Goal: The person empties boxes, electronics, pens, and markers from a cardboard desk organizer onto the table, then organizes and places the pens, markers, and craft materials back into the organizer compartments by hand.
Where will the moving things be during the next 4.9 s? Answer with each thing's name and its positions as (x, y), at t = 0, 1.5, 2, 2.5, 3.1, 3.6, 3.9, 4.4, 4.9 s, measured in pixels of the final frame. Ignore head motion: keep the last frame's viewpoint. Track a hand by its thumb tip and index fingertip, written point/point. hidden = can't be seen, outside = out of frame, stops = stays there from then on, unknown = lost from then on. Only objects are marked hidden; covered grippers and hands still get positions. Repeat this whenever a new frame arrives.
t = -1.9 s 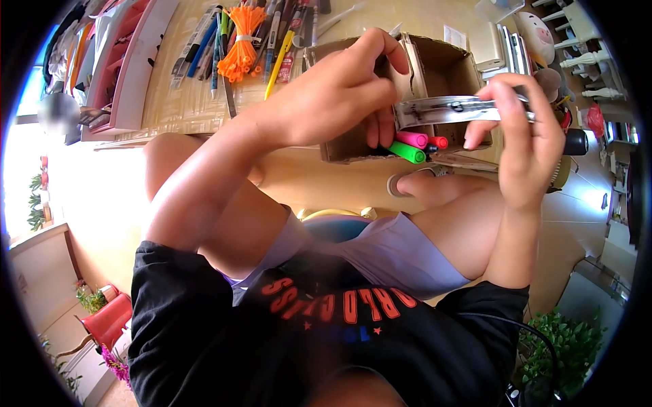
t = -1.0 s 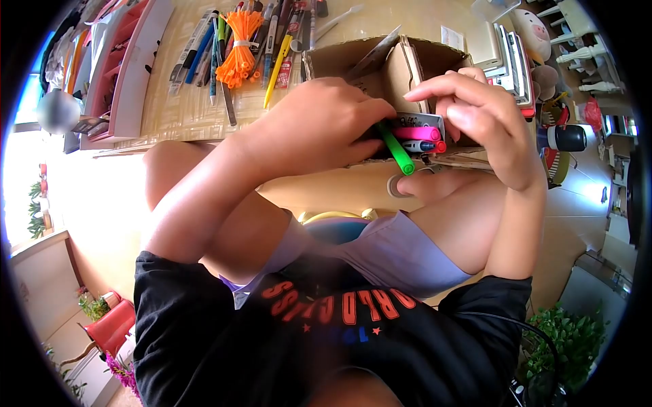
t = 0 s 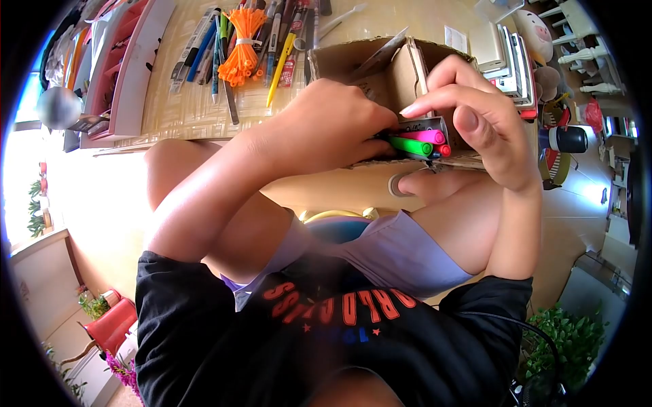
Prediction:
clear and black pen refill packet: (416, 125) (346, 132) stops
pen refill packet with red label: (293, 49) (293, 49) (282, 31) (270, 15) (419, 65) (399, 123) (389, 124) (380, 115) (388, 106)
green highlighter: (410, 146) (374, 135) (372, 138) (378, 140) stops
pink highlighter: (421, 136) (407, 133) stops
red-capped marker: (442, 150) (409, 148) (419, 150) stops
left hand: (377, 146)/(389, 131) (285, 69)/(286, 59) (275, 57)/(278, 45) (267, 24)/(259, 27) (351, 80)/(363, 50) (349, 124)/(355, 113) (350, 120)/(360, 113) (348, 110)/(358, 102) (357, 109)/(359, 101)
right hand: (464, 123)/(419, 119) (372, 186)/(353, 119) (406, 124)/(361, 100) (400, 102)/(364, 111) (391, 121)/(367, 100) (399, 99)/(376, 83) (399, 82)/(368, 86) (394, 80)/(367, 85) (399, 73)/(391, 94)

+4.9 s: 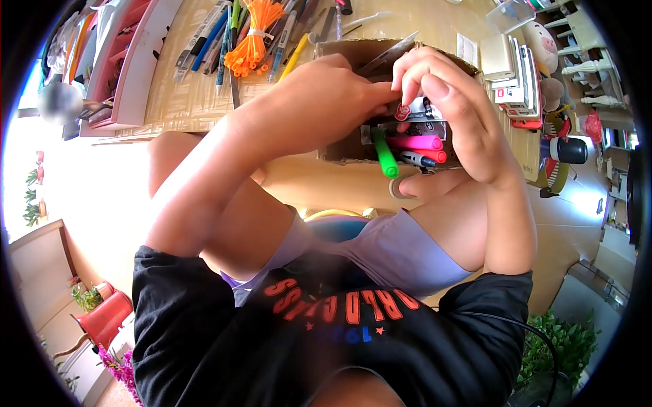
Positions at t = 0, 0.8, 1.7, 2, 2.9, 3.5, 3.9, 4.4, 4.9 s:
pen refill packet with red label: (412, 111) hidden (425, 108) (427, 112) (381, 129) (380, 132) (385, 131) (384, 131) hidden
yellow pen: (293, 57) (293, 57) (293, 57) (293, 57) (293, 57) (290, 86) (358, 44) (364, 109) (407, 159)
green highlighter: (384, 154) (373, 160) (416, 130) (417, 130) (405, 135) (405, 136) (405, 136) (405, 135) (413, 134)
pink highlighter: (416, 142) (416, 142) (432, 144) (430, 143) (431, 144) (438, 145) stops
left hand: (374, 111)/(377, 103) (359, 174)/(377, 154) (397, 149)/(405, 123) (392, 146)/(403, 123) (289, 22)/(278, 26) (299, 69)/(285, 67) (340, 40)/(339, 25) (348, 121)/(349, 108) (378, 160)/(388, 149)
right hand: (430, 81)/(416, 99) (419, 106)/(414, 110) (448, 101)/(406, 88) (472, 130)/(415, 101) (398, 146)/(416, 130) (421, 150)/(425, 130) (441, 133)/(419, 123) (432, 135)/(416, 122) (429, 135)/(412, 118)

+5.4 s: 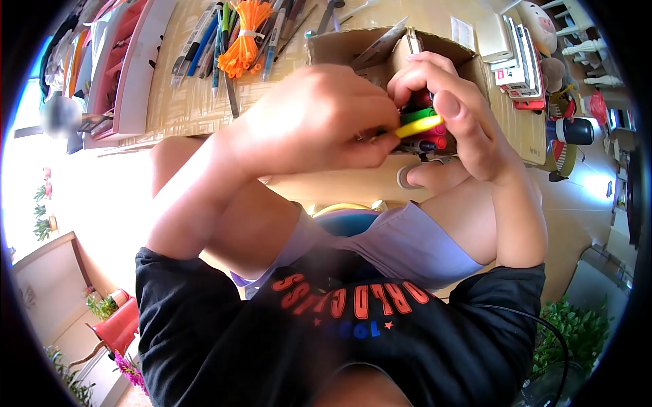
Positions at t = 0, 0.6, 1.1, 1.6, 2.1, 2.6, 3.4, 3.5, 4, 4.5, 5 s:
pen refill packet with red label: hidden hidden (383, 115) (398, 112) stops
yellow pen: (410, 129) (395, 138) stops
white pen with blue grip and clear cap: (273, 43) (273, 43) (273, 43) (297, 27) (318, 15) (359, 90) (345, 26) (366, 35) (403, 94) (356, 35) (394, 113)
green highlighter: (414, 116) (407, 121) (396, 127) (406, 124) stops
left hand: (375, 138)/(383, 127) (363, 143)/(370, 134) (361, 116)/(367, 105) (280, 59)/(261, 62) (310, 29)/(298, 14) (362, 112)/(363, 96) (310, 30)/(290, 12) (328, 46)/(309, 25) (362, 125)/(379, 95) (348, 24)/(342, 4) (379, 129)/(391, 99)
right hand: (434, 117)/(404, 102) (425, 105)/(402, 101) (419, 113)/(417, 113) (465, 77)/(427, 92) (481, 60)/(442, 83) (455, 60)/(432, 80) (470, 61)/(424, 51) (486, 60)/(432, 40) (470, 66)/(431, 64) (445, 95)/(422, 91) (446, 84)/(428, 86)

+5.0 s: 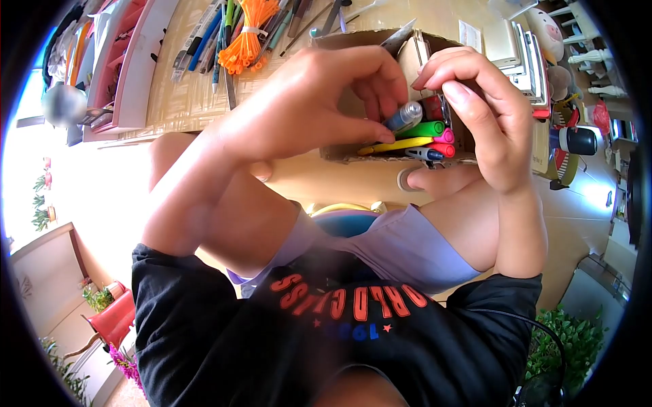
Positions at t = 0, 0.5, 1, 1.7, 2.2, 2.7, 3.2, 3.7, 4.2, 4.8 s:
pen refill packet with red label: (426, 110) (426, 110) (426, 110) (426, 110) (413, 116) (382, 100) (367, 103) (352, 107) (338, 111) (339, 111)
yellow pen: (395, 146) (395, 146) (395, 146) (395, 146) (395, 146) (395, 146) (366, 146) (356, 141) stops
white pen with blue grip and clear cap: (399, 119) (393, 149) (392, 149) (399, 131) (397, 143) (369, 134) (366, 131) (373, 130) (361, 127) (365, 127)
green highlighter: (419, 130) (419, 130) (419, 130) (419, 130) (419, 130) (419, 130) (369, 118) (391, 123) stops
pink highlighter: (444, 135) (444, 135) (444, 135) (444, 135) (444, 135) (444, 135) (425, 134) (406, 132) (411, 131) (412, 132)
red-capped marker: (444, 150) (444, 150) (444, 150) (444, 150) (444, 150) (444, 150) (429, 148) (414, 147) (418, 147) (421, 147)
dark blue and gray marker: (423, 154) (423, 154) (423, 154) (423, 154) (423, 154) (423, 154) (410, 148) (397, 142) (400, 144) (403, 144)
cardboard desk organizer: (400, 97) (400, 97) (400, 97) (400, 97) (400, 96) (395, 93) (389, 86) stops
left hand: (382, 134)/(396, 103) (371, 145)/(383, 130) (366, 152)/(387, 141) (369, 142)/(377, 126) (359, 137)/(369, 125) (333, 121)/(347, 116) (341, 132)/(340, 118) (338, 106)/(332, 101) (272, 17)/(268, 10) (309, 13)/(298, 9)
right hand: (454, 91)/(434, 92) (451, 96)/(429, 95) (443, 97)/(423, 96) (438, 102)/(421, 100) (420, 172)/(401, 103) (407, 104)/(366, 66) (379, 116)/(355, 93) (371, 149)/(376, 126) (375, 139)/(381, 126) (377, 140)/(386, 125)

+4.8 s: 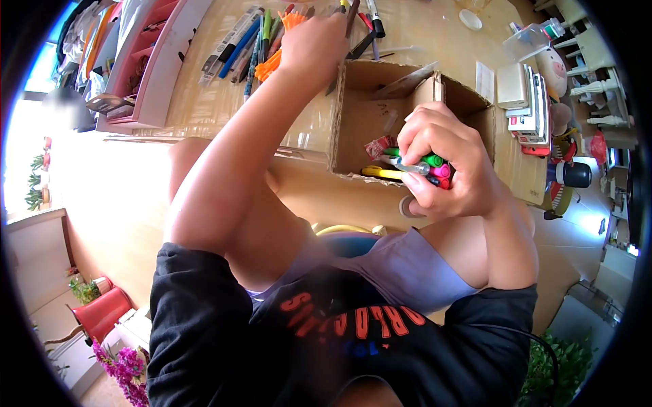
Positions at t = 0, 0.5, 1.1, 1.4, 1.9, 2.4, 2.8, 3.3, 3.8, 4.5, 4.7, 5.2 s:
pen refill packet with red label: (381, 146) (384, 147) (386, 148) (389, 151) (390, 154) (412, 151) (416, 151) (423, 147) (426, 148) (426, 148) (422, 155) (422, 155)
yellow pen: (384, 173) (385, 173) (385, 173) (386, 175) (388, 176) (388, 176) (389, 176) (390, 176) (399, 176) (390, 177) stops
white pen with blue grip and clear cap: (405, 164) (407, 166) (410, 168) (412, 170) (413, 171) (408, 171) (407, 171) (397, 166) (359, 166) (359, 166) (359, 166) (371, 173)
long brown pen: (351, 18) (356, 24) (361, 30) (395, 22) (391, 53) (420, 86) (445, 119) (446, 121) (473, 164) (454, 183) (451, 178) (456, 176)
green highlighter: (423, 158) (423, 159) (423, 160) (424, 162) (424, 162) (421, 161) (421, 164) (409, 158) (409, 160) (407, 170) (399, 164) (409, 167)
white marker with black cap: (374, 16) (374, 16) (393, 19) (429, 26) (493, 53) stops
left hand: (346, 40)/(335, 34) (338, 44)/(326, 44) (342, 46)/(325, 45) (359, 29)/(352, 30) (367, 66)/(368, 53) (330, 21)/(357, 30) (337, 48)/(335, 6) (365, 47)/outside (388, 112)/(386, 91) (393, 170)/(389, 132) (346, 185)/(343, 137) (333, 177)/(356, 161)
right hand: (410, 174)/(422, 163) (409, 176)/(422, 164) (408, 180)/(420, 166) (406, 184)/(417, 168) (407, 184)/(417, 168) (410, 187)/(401, 140) (408, 185)/(399, 117) (403, 184)/(403, 122) (407, 183)/(408, 136) (407, 188)/(409, 135) (410, 185)/(413, 161) (408, 184)/(417, 164)

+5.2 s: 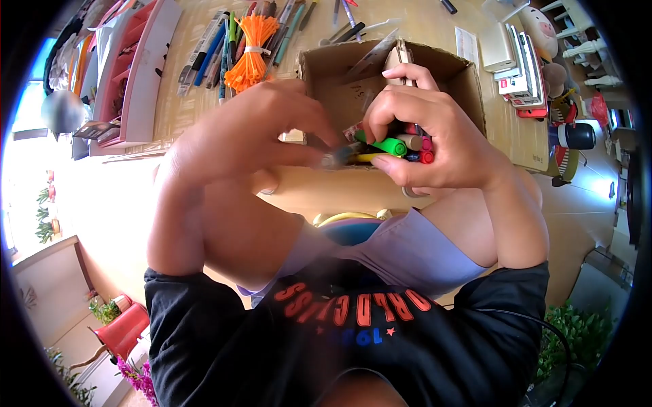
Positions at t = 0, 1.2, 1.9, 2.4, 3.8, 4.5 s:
pen refill packet with red label: (393, 128) (401, 128) hidden hidden (405, 118) hidden
yellow pen: (366, 157) (398, 164) (396, 160) (388, 158) (391, 160) (384, 159)
white pen with blue grip and clear cap: (340, 155) (373, 159) (380, 155) (387, 148) (393, 149) (399, 148)
long brown pen: (410, 141) (408, 157) (409, 150) (415, 138) (416, 131) (420, 132)
green highlighter: (384, 143) (387, 150) (391, 141) (397, 134) (394, 134) (403, 132)
left hand: (305, 165)/(327, 145) (353, 180)/(359, 148) (348, 174)/(337, 155) (352, 178)/(350, 153) (358, 156)/(350, 141) (357, 150)/(357, 144)
right hand: (382, 161)/(388, 138) (391, 180)/(380, 131) (388, 172)/(381, 145) (390, 172)/(382, 146) (405, 182)/(381, 135) (406, 174)/(396, 156)

